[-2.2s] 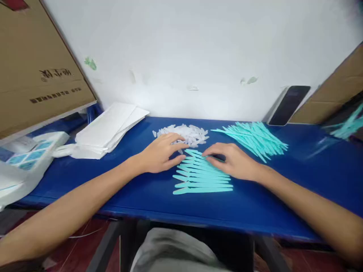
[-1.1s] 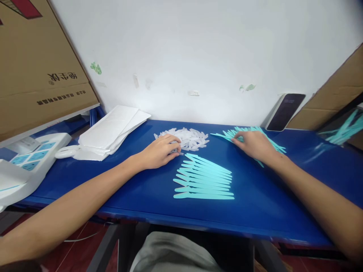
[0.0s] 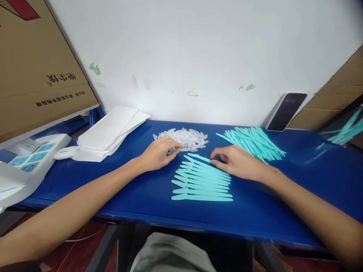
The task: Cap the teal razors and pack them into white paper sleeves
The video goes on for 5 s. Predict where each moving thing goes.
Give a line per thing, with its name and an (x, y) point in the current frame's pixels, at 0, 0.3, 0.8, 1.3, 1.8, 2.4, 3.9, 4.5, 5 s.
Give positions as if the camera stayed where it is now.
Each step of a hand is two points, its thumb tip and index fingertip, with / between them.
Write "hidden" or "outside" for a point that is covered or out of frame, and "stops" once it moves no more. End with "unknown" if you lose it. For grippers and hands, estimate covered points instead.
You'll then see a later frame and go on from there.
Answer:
teal razor: (203, 159) (207, 158) (207, 149) (207, 147) (203, 153) (207, 159) stops
teal razor: (205, 164) (205, 164) (205, 164) (205, 164) (205, 164) (205, 164) (209, 145) (204, 149) (205, 149)
clear plastic razor cap: hidden (183, 150) (184, 147) (185, 147) (189, 150) (195, 157) stops
clear plastic razor cap: hidden hidden hidden hidden hidden hidden (185, 143) (186, 148) (192, 147)
left hand: (178, 151)/(182, 149) (181, 152)/(182, 149) (181, 149)/(182, 148) (180, 148)/(182, 147) (185, 151)/(189, 148) (179, 155)/(185, 152) (178, 146)/(185, 143) (179, 144)/(182, 147) (177, 142)/(181, 145)
right hand: (212, 161)/(211, 162) (214, 160)/(217, 163) (214, 152)/(216, 154) (216, 148)/(218, 152) (208, 152)/(207, 155) (213, 156)/(218, 161) (218, 146)/(216, 149) (215, 150)/(209, 152) (216, 150)/(209, 152)

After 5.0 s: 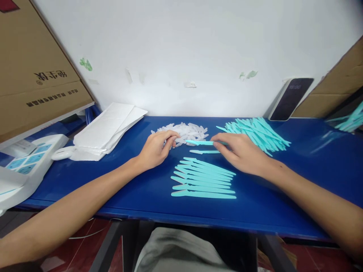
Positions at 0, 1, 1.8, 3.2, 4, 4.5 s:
teal razor: (209, 166) (209, 166) (209, 166) (208, 142) (205, 146) (205, 149)
clear plastic razor cap: (191, 141) (195, 148) (196, 147) (196, 147) hidden hidden
clear plastic razor cap: hidden hidden hidden (184, 140) (189, 147) (195, 147)
left hand: (175, 137)/(179, 140) (176, 150)/(181, 145) (177, 154)/(184, 154) (184, 143)/(179, 142) (185, 150)/(185, 152) (173, 142)/(173, 143)
right hand: (216, 143)/(209, 145) (214, 148)/(214, 145) (211, 162)/(214, 163) (217, 142)/(214, 144) (215, 145)/(211, 148) (214, 151)/(212, 153)

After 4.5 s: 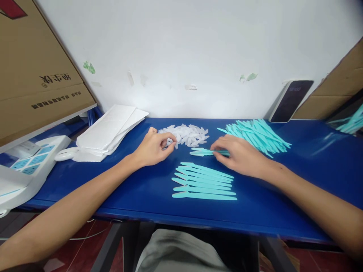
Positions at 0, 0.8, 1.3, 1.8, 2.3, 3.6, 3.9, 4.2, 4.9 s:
teal razor: (206, 169) (201, 167) (202, 165) (204, 154) (205, 157) (205, 157) (205, 159) (205, 160) (203, 161)
clear plastic razor cap: hidden hidden (183, 158) (183, 155) (182, 156) (192, 155) (190, 158) (192, 159) (192, 161)
left hand: (174, 143)/(174, 145) (172, 148)/(178, 146) (181, 156)/(183, 158) (181, 156)/(183, 158) (181, 157)/(184, 153) (194, 159)/(189, 158) (179, 149)/(177, 149) (170, 145)/(171, 144) (180, 155)/(183, 153)
right hand: (215, 153)/(213, 154) (209, 166)/(207, 167) (212, 165)/(215, 169) (214, 153)/(207, 154) (213, 157)/(212, 162) (208, 159)/(205, 161) (212, 160)/(212, 165) (215, 159)/(213, 162) (209, 171)/(206, 172)

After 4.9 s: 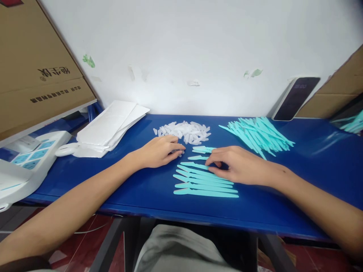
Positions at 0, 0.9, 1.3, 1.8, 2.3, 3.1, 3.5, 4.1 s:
teal razor: (202, 167) (205, 154) (207, 155) (207, 155) (208, 153) (204, 160) stops
clear plastic razor cap: hidden (186, 154) (185, 153) (188, 153) (191, 152) (192, 160) hidden hidden
left hand: (181, 152)/(184, 150) (184, 154)/(185, 154) (183, 155)/(181, 154) (186, 155)/(186, 155) (190, 153)/(188, 154) (173, 141)/(170, 146) (169, 141)/(166, 146) (169, 147)/(171, 150)
right hand: (210, 168)/(207, 169) (217, 161)/(222, 163) (218, 159)/(222, 163) (218, 158)/(220, 159) (219, 157)/(219, 158) (210, 161)/(207, 157) (214, 160)/(210, 159) (213, 159)/(208, 156)

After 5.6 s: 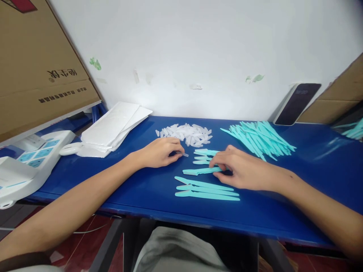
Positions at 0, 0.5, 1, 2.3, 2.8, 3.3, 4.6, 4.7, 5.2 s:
teal razor: (203, 171) (203, 172) (205, 174) (210, 163) stops
teal razor: (205, 172) (207, 175) (209, 178) (207, 155) (206, 156) (205, 155) (204, 156) stops
clear plastic razor cap: hidden hidden (176, 150) (187, 157) stops
left hand: (181, 155)/(184, 156) (169, 140)/(168, 142) (172, 148)/(175, 151) (185, 158)/(187, 159) (185, 160)/(186, 159) (185, 159)/(185, 156) (187, 159)/(185, 156) stops
right hand: (214, 174)/(213, 172) (216, 170)/(215, 173) (215, 173)/(214, 176) (221, 153)/(213, 155) (217, 153)/(208, 156) (220, 153)/(204, 151) (215, 154)/(205, 153) (215, 154)/(205, 153) (212, 155)/(202, 154)

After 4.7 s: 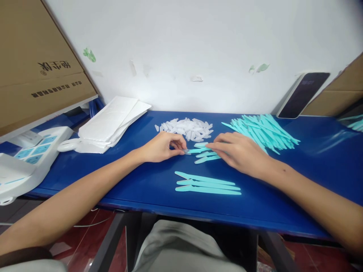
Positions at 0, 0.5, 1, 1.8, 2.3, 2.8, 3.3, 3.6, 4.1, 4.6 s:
teal razor: (204, 150) (202, 149) (207, 143) (209, 142) (205, 143) (210, 146) hidden hidden hidden hidden
clear plastic razor cap: (187, 152) (188, 151) (186, 139) (192, 138) (194, 142) (199, 145) hidden hidden hidden hidden
left hand: (187, 154)/(186, 151) (188, 152)/(188, 151) (189, 137)/(184, 135) (192, 137)/(192, 139) (194, 140)/(196, 143) (171, 129)/(169, 136) (174, 139)/(175, 140) (172, 142)/(178, 139) (161, 140)/(174, 144) (164, 149)/(171, 141)
right hand: (216, 148)/(205, 148) (213, 149)/(202, 148) (210, 147)/(201, 142) (209, 146)/(200, 146) (209, 147)/(202, 147) (218, 148)/(213, 148) (217, 158)/(208, 149) (221, 158)/(212, 149) (208, 186)/(208, 185) (209, 181)/(210, 181)

